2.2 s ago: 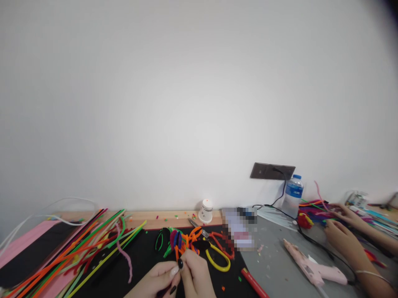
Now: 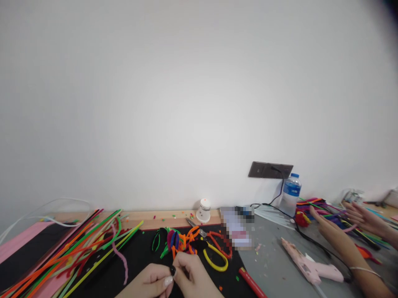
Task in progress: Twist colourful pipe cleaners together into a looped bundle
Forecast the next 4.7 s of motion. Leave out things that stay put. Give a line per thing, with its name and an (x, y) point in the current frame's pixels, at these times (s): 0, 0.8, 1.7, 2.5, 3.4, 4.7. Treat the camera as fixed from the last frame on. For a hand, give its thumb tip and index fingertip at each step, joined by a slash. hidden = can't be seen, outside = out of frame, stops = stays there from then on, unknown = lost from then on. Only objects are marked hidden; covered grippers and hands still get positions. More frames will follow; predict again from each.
scissors with red and yellow handles: (208, 239) (206, 237) (192, 239) (179, 256) (178, 255) (194, 238)
purple pipe cleaner: hidden (160, 271) (157, 249) (158, 251) (155, 259) (157, 254)
left hand: (175, 275)/outside (168, 249)/(171, 252) (161, 242)/(161, 250) (162, 245)/(162, 253) (162, 245)/(162, 254) (160, 243)/(162, 241)
right hand: (173, 271)/(179, 280) (219, 253)/(214, 240) (193, 253)/(197, 248) (180, 276)/(186, 262) (178, 278)/(185, 260) (199, 247)/(201, 244)

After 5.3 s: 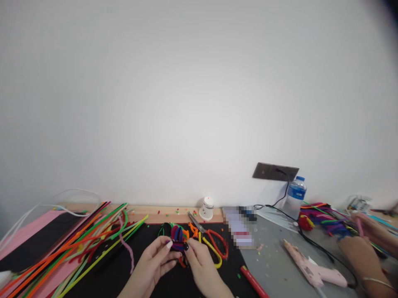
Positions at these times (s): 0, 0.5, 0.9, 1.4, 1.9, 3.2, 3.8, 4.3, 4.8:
purple pipe cleaner: (178, 247) (179, 255) (179, 254) (182, 258) (180, 262) (178, 253) (176, 258) (177, 254) (174, 255)
left hand: (175, 242)/(172, 243) (179, 256)/(179, 269) (181, 252)/(178, 264) (182, 253)/(178, 282) (182, 259)/(177, 283) (174, 251)/(165, 274) (176, 250)/(173, 271) (173, 253)/(175, 269) (173, 251)/(175, 268)
right hand: (189, 244)/(186, 255) (186, 255)/(184, 264) (181, 249)/(179, 263) (187, 251)/(183, 262) (185, 252)/(180, 258) (186, 253)/(185, 266) (182, 256)/(174, 259) (182, 252)/(179, 265) (182, 253)/(180, 266)

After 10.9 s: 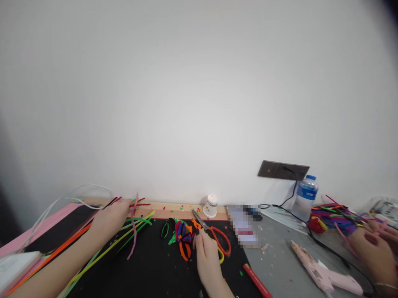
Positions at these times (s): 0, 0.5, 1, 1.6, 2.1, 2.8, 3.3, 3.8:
red pipe cleaner: (134, 204) (127, 207) (137, 215) (179, 250) (178, 257) (178, 260) (181, 263) (186, 253)
left hand: (126, 207)/(128, 209) (114, 206)/(128, 195) (149, 209)/(155, 218) (182, 245)/(183, 256) (182, 251)/(184, 261) (184, 260)/(175, 282) unknown
right hand: (200, 236)/(193, 249) (199, 236)/(192, 248) (194, 238)/(190, 246) (190, 233)/(192, 242) (184, 246)/(186, 248) (183, 250)/(179, 254) (180, 247)/(179, 256) (197, 230)/(198, 242)

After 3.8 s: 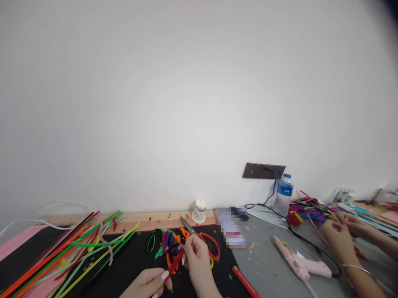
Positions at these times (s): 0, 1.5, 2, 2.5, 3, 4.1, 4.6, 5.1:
red pipe cleaner: (174, 265) (169, 253) (170, 252) (167, 254) (172, 255) (178, 259) (183, 274) (176, 276)
right hand: (185, 239)/(186, 251) (192, 236)/(192, 249) (192, 236)/(192, 248) (190, 236)/(188, 249) (194, 235)/(194, 247) (200, 230)/(201, 242) (196, 231)/(197, 240) (192, 232)/(192, 243)

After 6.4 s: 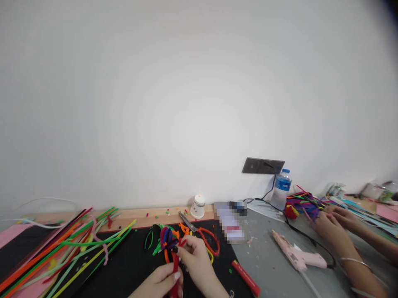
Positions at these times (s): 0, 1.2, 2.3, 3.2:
red pipe cleaner: (176, 265) (169, 273) (170, 271) (170, 267)
left hand: (184, 269)/(180, 284) (165, 265)/(171, 274) (167, 269)/(175, 270) (168, 263)/(177, 258)
right hand: (175, 248)/(177, 257) (168, 278)/(173, 269) (179, 278)/(173, 278) (176, 273)/(175, 269)

